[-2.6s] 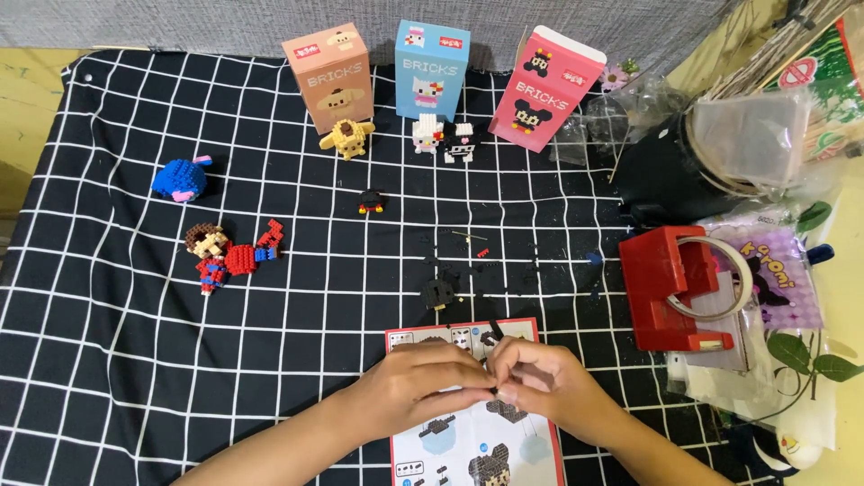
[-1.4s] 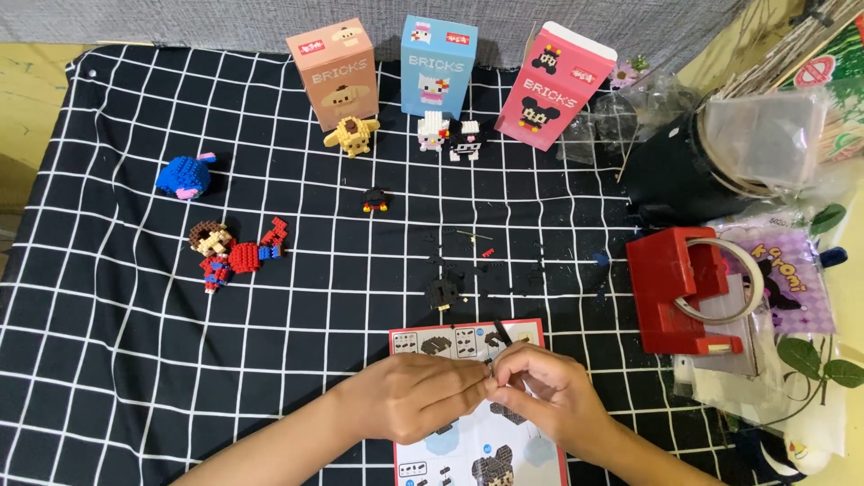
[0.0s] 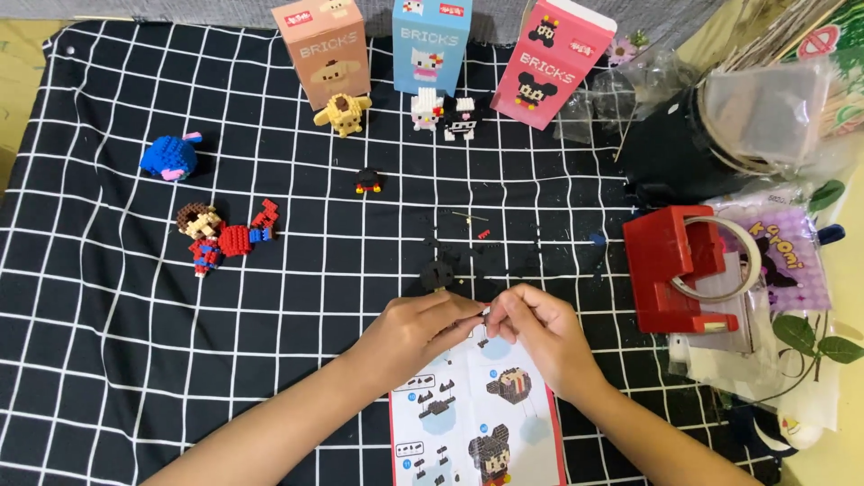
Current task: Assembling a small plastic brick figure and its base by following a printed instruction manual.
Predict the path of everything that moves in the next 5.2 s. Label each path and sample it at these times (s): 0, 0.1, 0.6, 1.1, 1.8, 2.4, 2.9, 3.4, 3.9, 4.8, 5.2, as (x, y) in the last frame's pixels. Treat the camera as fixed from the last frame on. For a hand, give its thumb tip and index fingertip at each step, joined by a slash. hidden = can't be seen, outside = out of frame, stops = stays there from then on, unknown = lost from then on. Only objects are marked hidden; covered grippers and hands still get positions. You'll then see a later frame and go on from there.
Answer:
black brick figure head: (436, 275) (436, 275) (436, 275) (436, 275) (436, 275) (436, 275) (435, 282) (433, 289) (425, 250) (424, 238) (440, 266)
thin black brick separator tool: (502, 312) (502, 312) (502, 312) (502, 312) (553, 322) hidden hidden hidden hidden hidden hidden
left hand: (475, 329)/(483, 311) (474, 329)/(481, 311) (467, 320)/(475, 317) (482, 359)/(476, 355) (475, 360)/(469, 364) (473, 334)/(487, 322) (463, 299)/(475, 278) (458, 298)/(468, 271) (434, 265)/(444, 232) (426, 262)/(420, 220) (441, 293)/(440, 243)
right hand: (507, 297)/(490, 323) (508, 296)/(491, 322) (580, 258)/(556, 283) (528, 316)/(524, 297) (521, 313)/(517, 297) (530, 306)/(532, 275) (543, 302)/(540, 283) (553, 289)/(546, 277) (505, 320)/(489, 319) (496, 263)/(482, 258) (466, 277)/(448, 254)

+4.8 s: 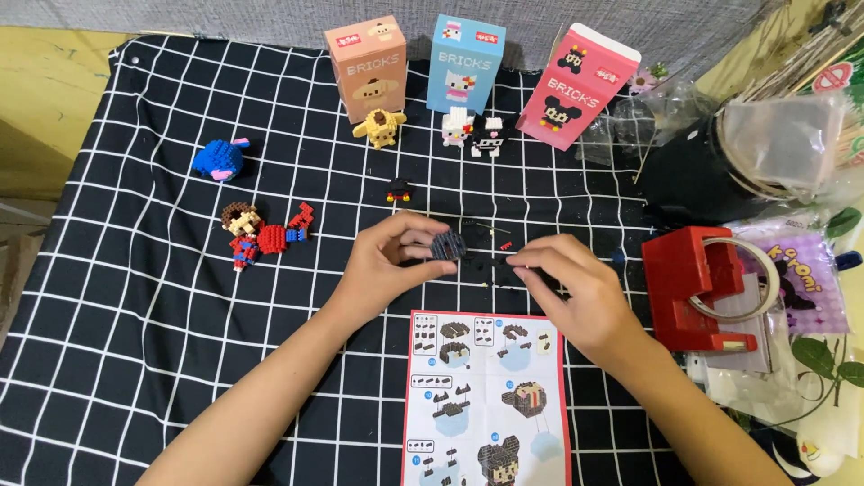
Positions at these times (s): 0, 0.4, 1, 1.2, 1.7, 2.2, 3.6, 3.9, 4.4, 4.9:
black brick figure head: (448, 246) (464, 272) (463, 269) (462, 270) (466, 270) (466, 272) (468, 274) (464, 275) (454, 303) (435, 371)
left hand: (451, 267)/(447, 227) (465, 297)/(466, 249) (467, 291)/(474, 248) (467, 292)/(472, 251) (468, 292)/(474, 251) (468, 293)/(475, 252) (465, 293)/(479, 254) (470, 299)/(472, 258) (462, 326)/(465, 286) (433, 396)/(446, 358)
right hand: (518, 271)/(505, 264) (490, 282)/(475, 258) (488, 273)/(476, 262) (489, 274)/(477, 262) (491, 275)/(480, 262) (493, 277)/(480, 264) (492, 277)/(480, 270) (489, 281)/(478, 270) (527, 361)/(509, 336) (508, 469)/(495, 380)

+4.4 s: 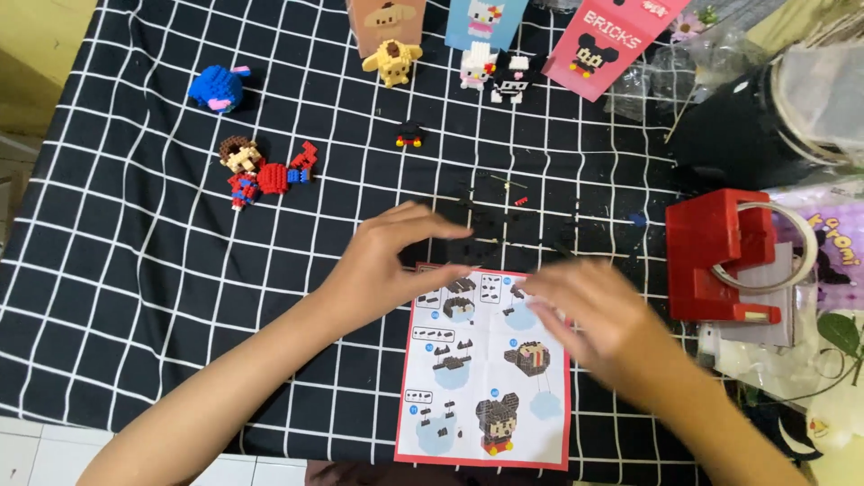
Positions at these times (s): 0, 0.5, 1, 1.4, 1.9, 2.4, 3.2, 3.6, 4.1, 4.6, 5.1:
black brick figure head: (462, 252) (437, 323) (452, 264) (445, 269) stops
red-bordered instruction sheet: (486, 364) (484, 360) (477, 326) (478, 325) (475, 325) stops
left hand: (468, 278)/(474, 235) (434, 348)/(449, 311) (451, 286)/(456, 254) (440, 291)/(449, 258) (442, 295)/(447, 252) (441, 296)/(440, 259) (441, 302)/(453, 250) stops
right hand: (533, 319)/(516, 292) (504, 425)/(498, 337) (503, 381)/(487, 297) (494, 383)/(499, 290) (488, 386)/(498, 292) (479, 390)/(496, 288) (497, 347)/(514, 262) (497, 348)/(511, 269) (496, 348)/(512, 265) stops

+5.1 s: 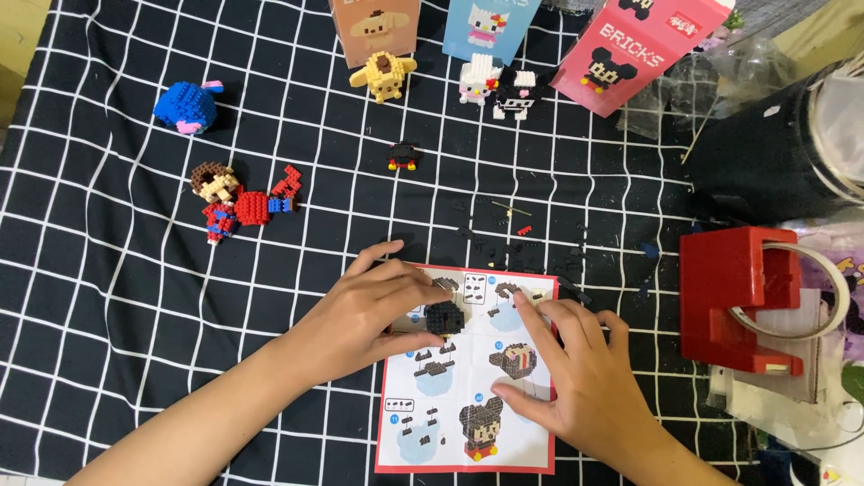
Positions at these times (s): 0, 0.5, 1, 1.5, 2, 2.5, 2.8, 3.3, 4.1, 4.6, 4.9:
black brick figure head: (444, 319) (446, 319) (446, 319) (445, 320) (445, 321) (447, 322) (447, 322) (451, 342) (451, 334) (449, 317) (449, 317)
small black brick piece: hidden hidden hidden hidden hidden hidden hidden hidden hidden (455, 248) (474, 240)
left hand: (442, 349)/(449, 297) (443, 349)/(449, 302) (442, 350)/(449, 304) (443, 347)/(450, 304) (446, 345)/(454, 303) (447, 344)/(459, 301) (450, 343)/(464, 304) (451, 362)/(468, 325) (450, 357)/(462, 317) (451, 261)/(454, 244) (469, 250)/(473, 238)
right hand: (496, 389)/(518, 299) (494, 391)/(514, 301) (554, 280)/(537, 256) (546, 292)/(528, 278) (565, 362)/(527, 318) outside/(538, 474) outside (599, 363)/(553, 341) (477, 242)/(465, 223) (468, 256)/(460, 254) (483, 246)/(474, 238)

